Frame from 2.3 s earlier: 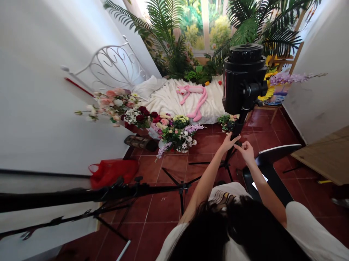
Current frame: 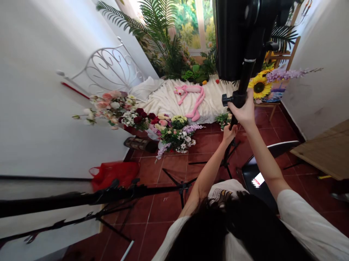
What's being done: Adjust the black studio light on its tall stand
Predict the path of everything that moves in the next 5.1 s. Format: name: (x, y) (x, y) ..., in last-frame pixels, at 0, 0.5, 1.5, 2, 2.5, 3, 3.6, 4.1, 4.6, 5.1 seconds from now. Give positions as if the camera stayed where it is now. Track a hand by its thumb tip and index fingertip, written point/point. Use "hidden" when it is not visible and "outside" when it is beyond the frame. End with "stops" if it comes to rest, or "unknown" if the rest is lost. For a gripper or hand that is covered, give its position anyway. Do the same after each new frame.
black cylindrical studio light on stand: (246, 49) (250, 50) (250, 52) (247, 53) (247, 52) (246, 54) (248, 55) (196, 167) stops
left hand: (235, 125)/(235, 133) (237, 124)/(236, 133) (237, 124)/(236, 134) (237, 125)/(236, 134) (237, 125)/(236, 134) (237, 125)/(236, 134) (241, 127)/(237, 132) (213, 165)/(214, 167) unknown
right hand: (227, 101)/(236, 94) (232, 148)/(241, 151) (236, 141)/(239, 149) (231, 144)/(236, 149) (229, 145)/(236, 149) (229, 143)/(239, 151) (230, 143)/(236, 152) (220, 162)/(226, 166) (200, 169)/(209, 171) (173, 180)/(182, 180)

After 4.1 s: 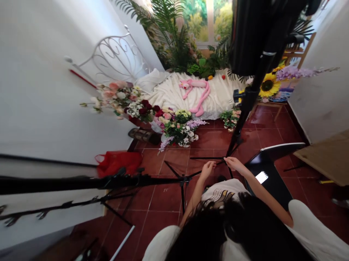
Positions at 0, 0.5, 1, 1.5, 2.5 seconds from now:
black rounded studio light on stand: (49, 184) (49, 184) outside outside outside
right hand: (222, 158)/(228, 163) (203, 164)/(211, 167) (176, 172)/(184, 173) (137, 169)/(139, 170) (141, 169)/(138, 169)

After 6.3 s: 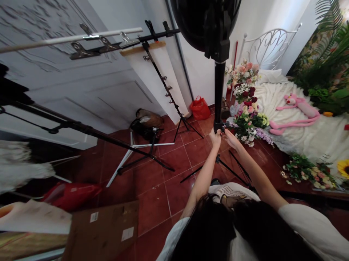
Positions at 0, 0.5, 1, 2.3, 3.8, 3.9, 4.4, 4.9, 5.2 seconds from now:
black rounded studio light on stand: (220, 55) (221, 55) (223, 54) (223, 54) (228, 54) (229, 53) (227, 55) (222, 53) (222, 54)
right hand: (223, 129)/(222, 132) (224, 128)/(220, 132) (219, 125)/(221, 130) (209, 124)/(214, 124) (225, 129)/(226, 119) (227, 139)/(227, 129) (222, 140)/(222, 129) (221, 134)/(219, 124) (224, 124)/(222, 118)

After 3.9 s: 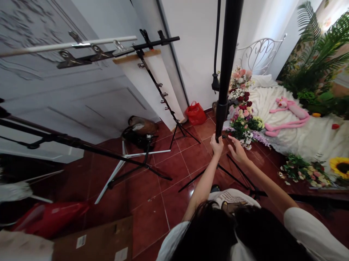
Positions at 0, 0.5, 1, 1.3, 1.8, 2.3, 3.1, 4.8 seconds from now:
black rounded studio light on stand: (227, 62) (226, 64) (224, 62) (223, 63) (222, 65) (223, 70) (222, 71) (223, 66)
right hand: (229, 145)/(228, 135) (223, 146)/(223, 135) (222, 140)/(219, 130) (224, 130)/(222, 124) (219, 128)/(220, 127) unknown

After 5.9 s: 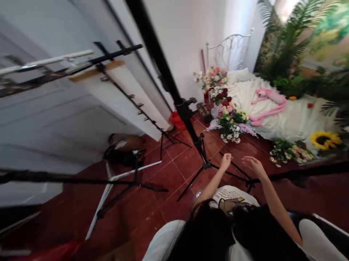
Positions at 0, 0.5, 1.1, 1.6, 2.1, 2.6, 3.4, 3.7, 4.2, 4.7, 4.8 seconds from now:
black cylindrical studio light on stand: (311, 173) (311, 173) outside outside outside outside outside outside outside outside outside
left hand: (231, 151)/(232, 156) (307, 162)/(309, 170) (311, 171)/(309, 177) stops
right hand: (246, 159)/(244, 158) (285, 180)/(287, 177) (301, 183)/(297, 185) (302, 183)/(298, 186) (291, 186)/(289, 187) outside (314, 156)/(328, 159) (307, 160)/(319, 161) (306, 161)/(313, 164) (298, 188)/(306, 197) (296, 189)/(304, 199)

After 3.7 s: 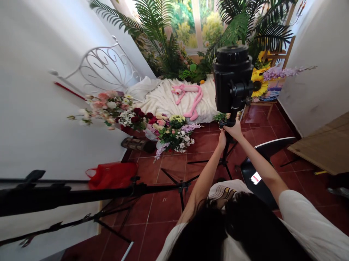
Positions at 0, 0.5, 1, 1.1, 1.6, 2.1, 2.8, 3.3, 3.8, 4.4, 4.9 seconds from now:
right hand: (222, 123)/(228, 119) (222, 125)/(227, 124) (233, 146)/(239, 146) (232, 147)/(239, 149) (229, 141)/(238, 146) (232, 139)/(236, 148) (228, 141)/(234, 146) (228, 139)/(236, 148) (219, 149)/(224, 156) (176, 165)/(189, 165) (124, 176)/(137, 180)

